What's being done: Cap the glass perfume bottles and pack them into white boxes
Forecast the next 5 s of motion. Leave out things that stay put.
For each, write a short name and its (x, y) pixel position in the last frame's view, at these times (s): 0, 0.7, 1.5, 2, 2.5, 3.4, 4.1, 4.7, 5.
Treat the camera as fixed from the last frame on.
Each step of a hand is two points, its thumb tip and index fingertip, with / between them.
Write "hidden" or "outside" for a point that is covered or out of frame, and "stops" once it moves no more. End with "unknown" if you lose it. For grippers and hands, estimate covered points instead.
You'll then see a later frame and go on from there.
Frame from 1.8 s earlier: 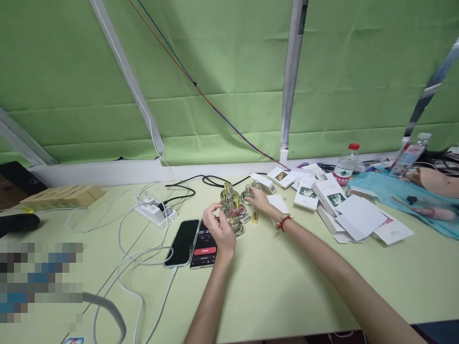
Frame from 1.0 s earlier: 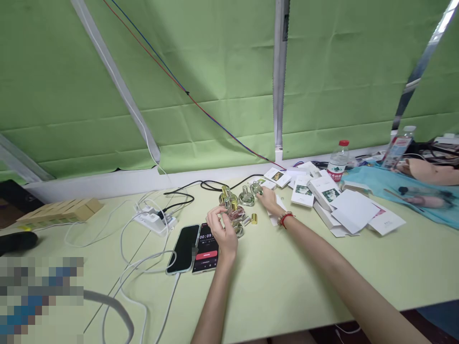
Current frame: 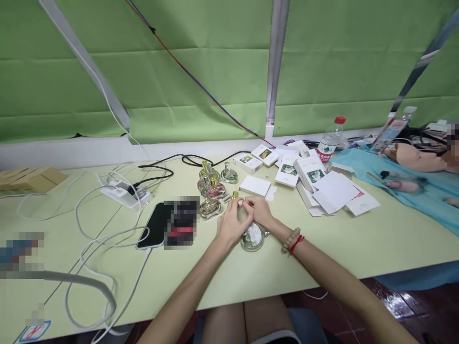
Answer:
clear glass perfume bottle: (252, 237) (245, 216) (252, 220) stops
plain white box: (255, 185) (252, 187) (247, 193) stops
white box with green picture: (288, 172) (288, 172) (281, 168) (283, 164) (275, 172) stops
left hand: (251, 215)/(246, 202) (253, 215)/(251, 204) (256, 230)/(263, 213) (262, 227)/(264, 217) (262, 226)/(261, 214) (262, 226)/(260, 205) (262, 226)/(260, 203) (241, 207)/(244, 207) (242, 207)/(245, 207)
right hand: (245, 204)/(250, 212) (259, 190)/(261, 183) (266, 182)/(264, 176) (269, 180)/(269, 172) (264, 182)/(261, 180) (252, 215)/(252, 212) (258, 214)/(246, 200) (254, 215)/(244, 203) (254, 216)/(244, 202)

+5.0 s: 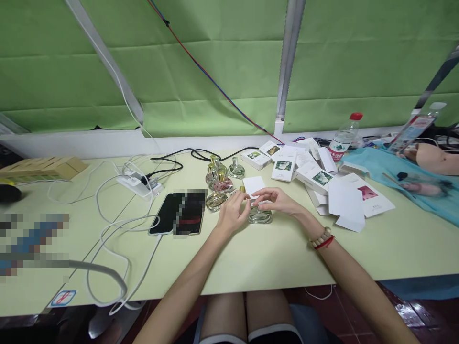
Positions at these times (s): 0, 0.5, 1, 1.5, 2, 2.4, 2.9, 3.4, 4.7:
gold perfume cap: (242, 189) (242, 189) (247, 194) (251, 198) (257, 192) (259, 193) (260, 193) hidden (260, 192)
small silver perfume cap: hidden hidden hidden hidden hidden hidden (250, 193) (269, 193) (271, 193)
plain white box: (254, 184) (257, 185) (262, 181) (264, 177) stops
left hand: (248, 200)/(250, 201) (253, 201)/(261, 197) (246, 199)/(247, 190) (251, 204)/(255, 202) (247, 199)/(250, 190) (246, 201)/(252, 193) (253, 197)/(242, 185) (270, 213)/(266, 201) (185, 184)/(182, 184)
right hand: (259, 210)/(250, 195) (261, 195)/(259, 191) (272, 189)/(266, 186) (265, 194)/(257, 193) (257, 197)/(253, 190) (261, 194)/(255, 188) (255, 197)/(253, 188) (270, 181)/(268, 184) (267, 183)/(266, 188)

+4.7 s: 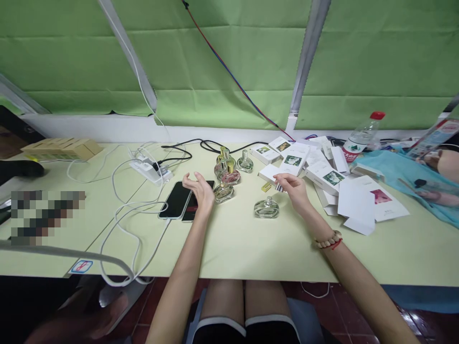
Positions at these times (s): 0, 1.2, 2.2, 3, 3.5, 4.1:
plain white box: (270, 173) (270, 173) (270, 173) (270, 173) (270, 173) (300, 171)
white box with green picture: (328, 177) (328, 177) (328, 177) (321, 149) (293, 155) (311, 166)
left hand: (195, 172)/(191, 172) (277, 212)/(266, 204) (253, 190)/(252, 181) (261, 192)/(263, 189) (256, 189)/(259, 190) (268, 200)/(271, 188)
right hand: (277, 177)/(275, 182) (263, 205)/(264, 195) (279, 185)/(275, 183) (305, 162)/(320, 142) (272, 183)/(276, 157) (301, 186)/(307, 159)

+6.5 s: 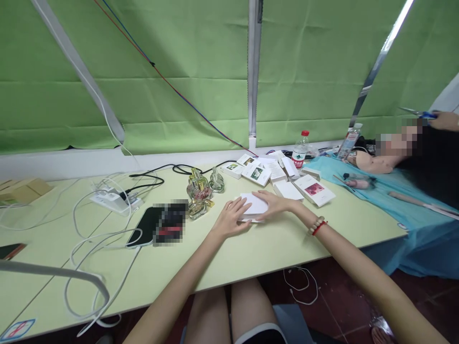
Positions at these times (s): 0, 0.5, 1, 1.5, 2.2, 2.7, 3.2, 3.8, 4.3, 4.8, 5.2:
plain white box with open flap: (252, 204) (254, 205) (248, 215) hidden hidden hidden hidden hidden hidden hidden hidden
plain white box: (288, 191) (285, 194) (246, 201) (251, 206) (250, 215) hidden hidden hidden hidden hidden hidden
white box with pink picture: (315, 190) (315, 190) (315, 190) (308, 187) (249, 199) (251, 200) (252, 199) hidden hidden hidden hidden
plain white box: hidden hidden hidden hidden (310, 187) (303, 183) (306, 167) (244, 193) (243, 196) hidden hidden
plain white box: hidden hidden hidden hidden hidden hidden (291, 150) (291, 150) (289, 162) (243, 188) (246, 196)
left hand: (248, 219)/(251, 203) (248, 218)/(246, 209) (238, 211)/(235, 199) (244, 212)/(246, 205) (244, 216)/(242, 198) (242, 215)/(245, 206) (238, 210)/(246, 206) (242, 211)/(240, 200) (239, 208)/(240, 203) (238, 209)/(234, 200) (246, 221)/(241, 199)
right hand: (258, 219)/(253, 191) (282, 201)/(284, 186) (248, 215)/(240, 197) (305, 196)/(311, 177) (250, 214)/(243, 196) (297, 191)/(311, 179) (298, 177)/(313, 167) (252, 200)/(248, 194) (287, 165)/(295, 157) (232, 198)/(233, 199) (245, 187)/(248, 181)

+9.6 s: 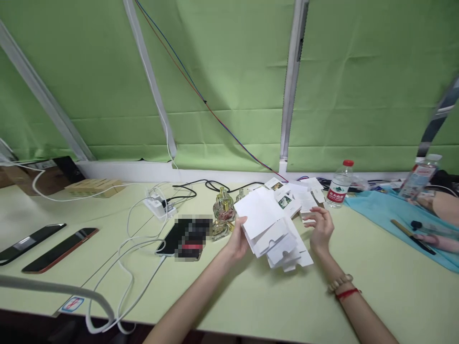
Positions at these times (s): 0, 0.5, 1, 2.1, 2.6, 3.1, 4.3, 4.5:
plain white box: (258, 212) (203, 169) hidden (183, 198) stops
open white box: (308, 204) (308, 204) (308, 204) (307, 206) (308, 204) (306, 201) (261, 222) (260, 223)
left hand: (248, 214)/(254, 211) (210, 165)/(199, 161) unknown
right hand: (316, 212)/(312, 210) (308, 208)/(307, 209) (318, 208)/(329, 202) (307, 204)/(315, 200) (308, 204)/(316, 199) (299, 211)/(309, 199) (286, 219)/(285, 209) (281, 217)/(288, 203)

